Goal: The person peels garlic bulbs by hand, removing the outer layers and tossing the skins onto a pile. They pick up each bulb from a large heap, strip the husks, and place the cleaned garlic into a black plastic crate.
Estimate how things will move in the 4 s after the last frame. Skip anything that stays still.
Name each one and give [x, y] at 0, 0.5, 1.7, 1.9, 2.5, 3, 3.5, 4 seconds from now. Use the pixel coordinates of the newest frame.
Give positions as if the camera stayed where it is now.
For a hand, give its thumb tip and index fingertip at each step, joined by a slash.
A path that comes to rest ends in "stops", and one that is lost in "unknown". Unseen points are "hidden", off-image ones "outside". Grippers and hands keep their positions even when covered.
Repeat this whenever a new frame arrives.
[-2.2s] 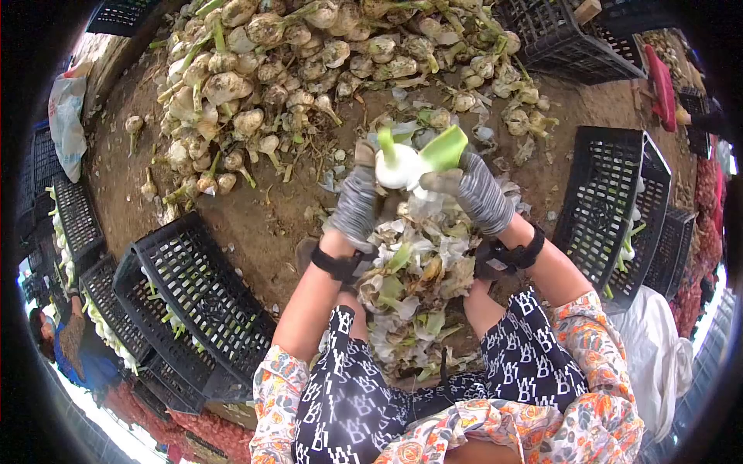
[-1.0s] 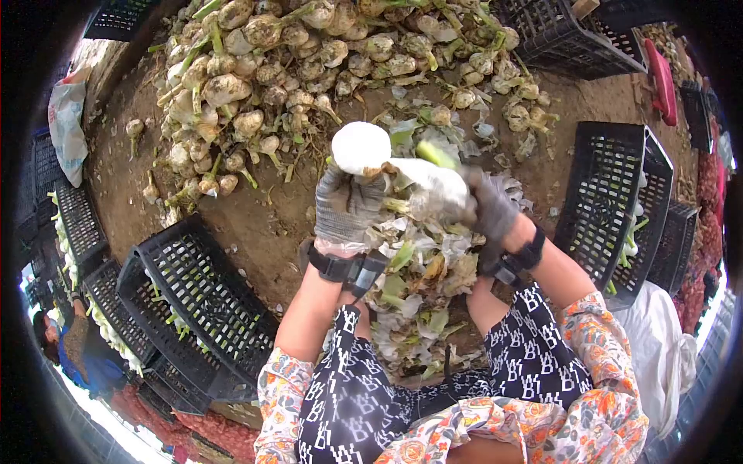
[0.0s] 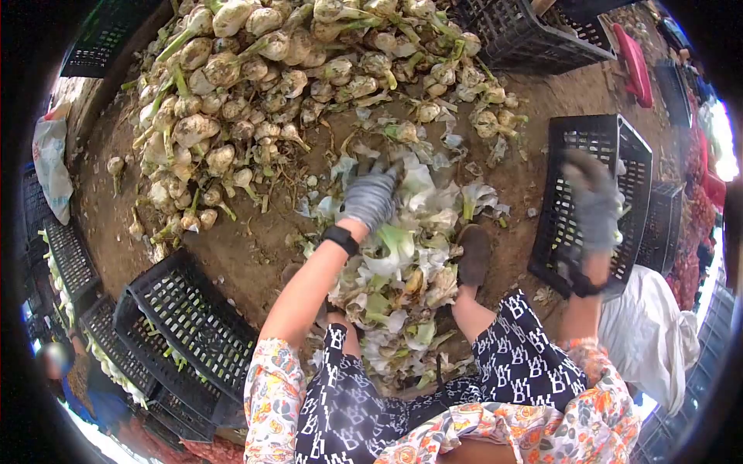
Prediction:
small garlic bulb with green stem: [406, 132] [406, 132] [386, 188] [380, 200] [385, 190] [378, 176] [363, 168] [348, 172]
left hand: [400, 193]/[399, 165] [389, 200]/[375, 149] [367, 178]/[384, 181] [373, 167]/[389, 197] [357, 176]/[389, 183] [376, 178]/[368, 164] [342, 178]/[360, 165] [321, 173]/[338, 168]
right hand: [568, 169]/[576, 153] [421, 148]/[425, 133] [411, 192]/[407, 177] [411, 208]/[402, 191] [414, 196]/[410, 182] [410, 202]/[398, 180] [421, 241]/[389, 239] [397, 163]/[392, 149]

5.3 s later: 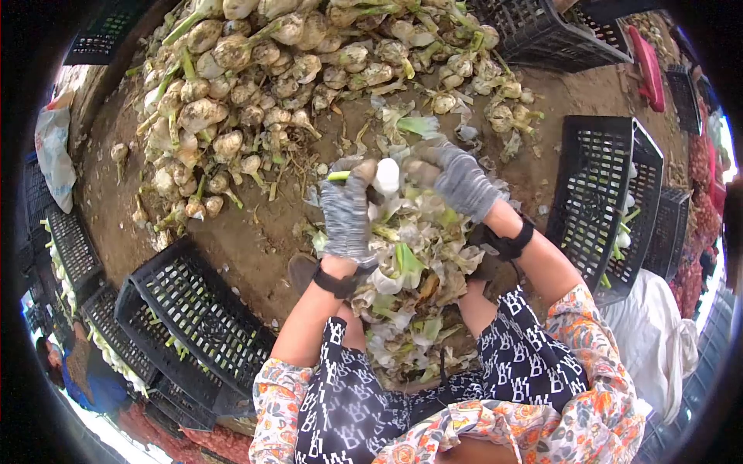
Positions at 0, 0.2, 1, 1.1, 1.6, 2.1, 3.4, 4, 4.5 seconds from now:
small garlic bulb with green stem: [387, 176] [356, 203] [386, 198] [384, 201] [371, 206] [367, 239] [342, 216] [351, 210] [345, 215]
garlic bulb with green stem: [443, 103] [443, 103] [402, 162] [402, 167] [399, 175] [386, 192] [395, 207] [394, 211] [393, 204]
left hand: [369, 166]/[373, 164] [341, 171]/[352, 162] [422, 188]/[393, 139] [421, 191]/[394, 142] [412, 197]/[396, 153] [356, 170]/[407, 186] [386, 207]/[384, 189] [383, 199]/[380, 183] [380, 202]/[380, 186]
right hand: [420, 166]/[417, 156] [451, 103]/[459, 87] [419, 148]/[413, 149] [417, 148]/[413, 152] [423, 166]/[419, 160] [425, 195]/[417, 184] [435, 174]/[420, 171] [403, 193]/[403, 183] [413, 194]/[406, 175]

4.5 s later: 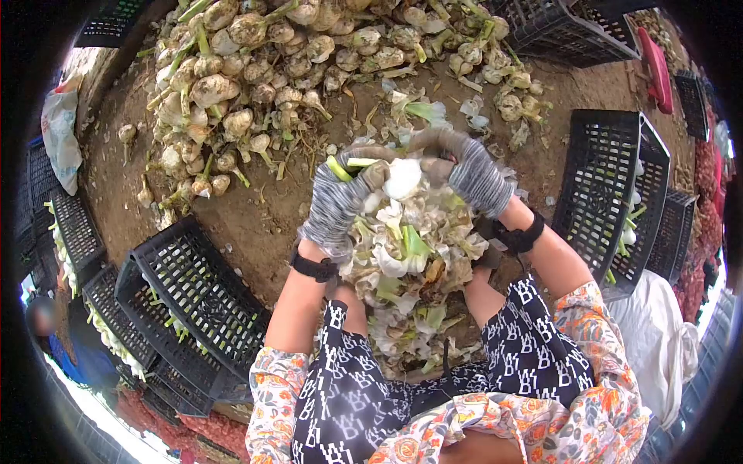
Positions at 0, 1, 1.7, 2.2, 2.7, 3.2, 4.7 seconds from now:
small garlic bulb with green stem: [354, 186] [316, 220] hidden hidden hidden hidden hidden
garlic bulb with green stem: [403, 177] [323, 183] hidden hidden hidden hidden hidden
garlic bulb with green stem: hidden hidden hidden [374, 134] [376, 153] [384, 160] [382, 152]
left hand: [390, 172]/[390, 159] [335, 206]/[319, 174] [291, 160]/[265, 120] [390, 156]/[352, 110] [362, 162]/[375, 146] [381, 158]/[363, 142] [354, 146]/[366, 144]
right hand: [423, 169]/[416, 151] [398, 160]/[402, 151] [371, 144]/[374, 119] [395, 139]/[385, 124] [406, 161]/[405, 149] [418, 167]/[409, 148] [451, 118]/[438, 111]

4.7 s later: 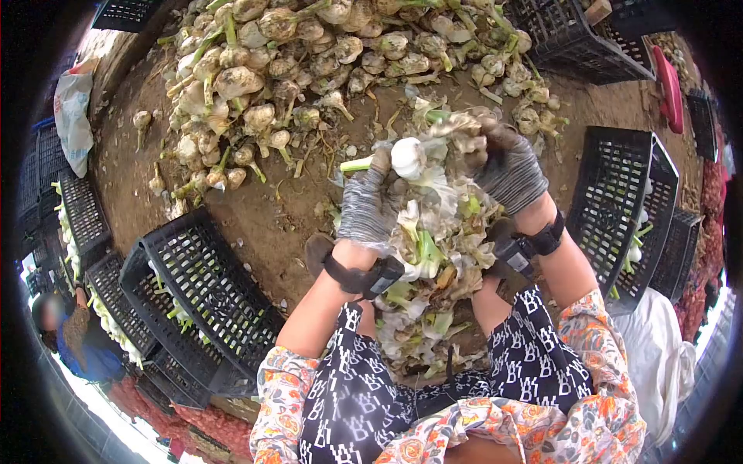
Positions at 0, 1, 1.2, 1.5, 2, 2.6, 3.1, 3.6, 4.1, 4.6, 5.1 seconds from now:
garlic bulb with green stem: [407, 158] [134, 341] [154, 328] hidden hidden hidden hidden hidden hidden hidden hidden
small garlic bulb with thin stem: [280, 139] [280, 139] [280, 139] [280, 135] [394, 169] [410, 180] [413, 177] [412, 185] [410, 178] [405, 184] [409, 176]
left hand: [380, 150]/[392, 149] [184, 367]/[151, 305] [259, 242]/[229, 195] [291, 144]/[271, 128] [397, 167]/[401, 167] [432, 204]/[408, 159] [432, 200]/[410, 155] [397, 175]/[412, 167] [394, 159]/[406, 164] [390, 155]/[416, 173] [424, 181]/[417, 161]
right hand: [477, 130]/[465, 122] [434, 188]/[428, 182] [434, 187]/[434, 178] [425, 190]/[422, 176] [411, 167]/[408, 150] [427, 164]/[424, 158] [433, 167]/[426, 163] [435, 186]/[428, 171] [424, 186]/[423, 163] [431, 192]/[428, 181] [442, 180]/[436, 164]

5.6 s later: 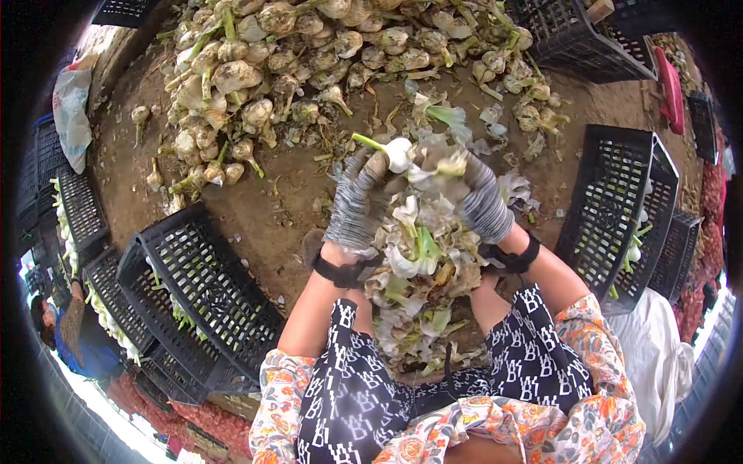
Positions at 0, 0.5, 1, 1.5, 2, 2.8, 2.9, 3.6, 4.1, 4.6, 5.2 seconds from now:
small garlic bulb with thin stem: [398, 154] [319, 189] hidden hidden hidden hidden hidden hidden hidden hidden hidden
garlic bulb with green stem: [241, 150] [241, 150] [241, 150] [358, 157] [400, 171] [381, 163] [381, 165] [417, 178] [419, 177] [416, 182] [379, 167]
left hand: [381, 160]/[392, 144] [287, 185]/[312, 162] [250, 171]/[224, 154] [329, 143]/[339, 137] [420, 193]/[394, 141] [377, 161]/[380, 143] [357, 141]/[388, 148] [407, 177]/[403, 161] [411, 182]/[413, 170] [408, 185]/[409, 172] [359, 171]/[369, 163]
right hand: [439, 175]/[428, 156] [426, 219]/[428, 196] [432, 207]/[420, 185] [390, 179]/[392, 144] [426, 160]/[421, 149] [418, 180]/[413, 170] [417, 188]/[413, 174] [455, 154]/[444, 150] [428, 174]/[426, 156] [442, 177]/[433, 155] [437, 187]/[437, 161]

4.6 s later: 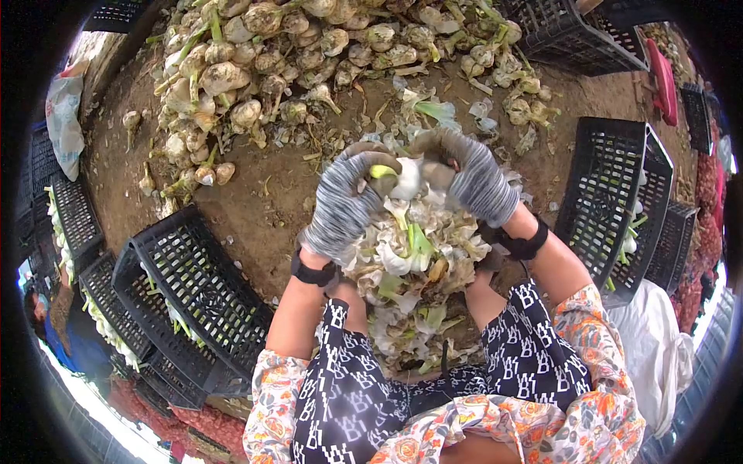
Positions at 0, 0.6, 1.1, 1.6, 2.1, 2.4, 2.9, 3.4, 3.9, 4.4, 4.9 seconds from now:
garlic bulb with green stem: [404, 177] [367, 164] [355, 174] [161, 332] hidden hidden hidden hidden hidden hidden hidden
dirty garlic bulb with stem: [294, 113] [294, 113] [294, 113] [294, 113] [387, 142] [393, 152] [397, 159] [405, 163] [382, 160] [393, 150] [386, 146]
left hand: [396, 181]/[396, 167] [346, 168]/[357, 160] [323, 179]/[335, 166] [258, 158]/[237, 137] [394, 135]/[381, 118] [403, 168]/[391, 128] [414, 184]/[381, 139] [422, 187]/[389, 145] [351, 136]/[390, 138] [403, 160]/[385, 125] [386, 144]/[379, 126]
right hand: [431, 171]/[420, 149] [426, 182]/[426, 156] [412, 164]/[410, 159] [414, 179]/[413, 167] [392, 151]/[397, 127] [420, 143]/[414, 138] [421, 148]/[419, 131] [426, 156]/[416, 141] [419, 202]/[407, 178] [416, 160]/[411, 144] [414, 158]/[412, 149]

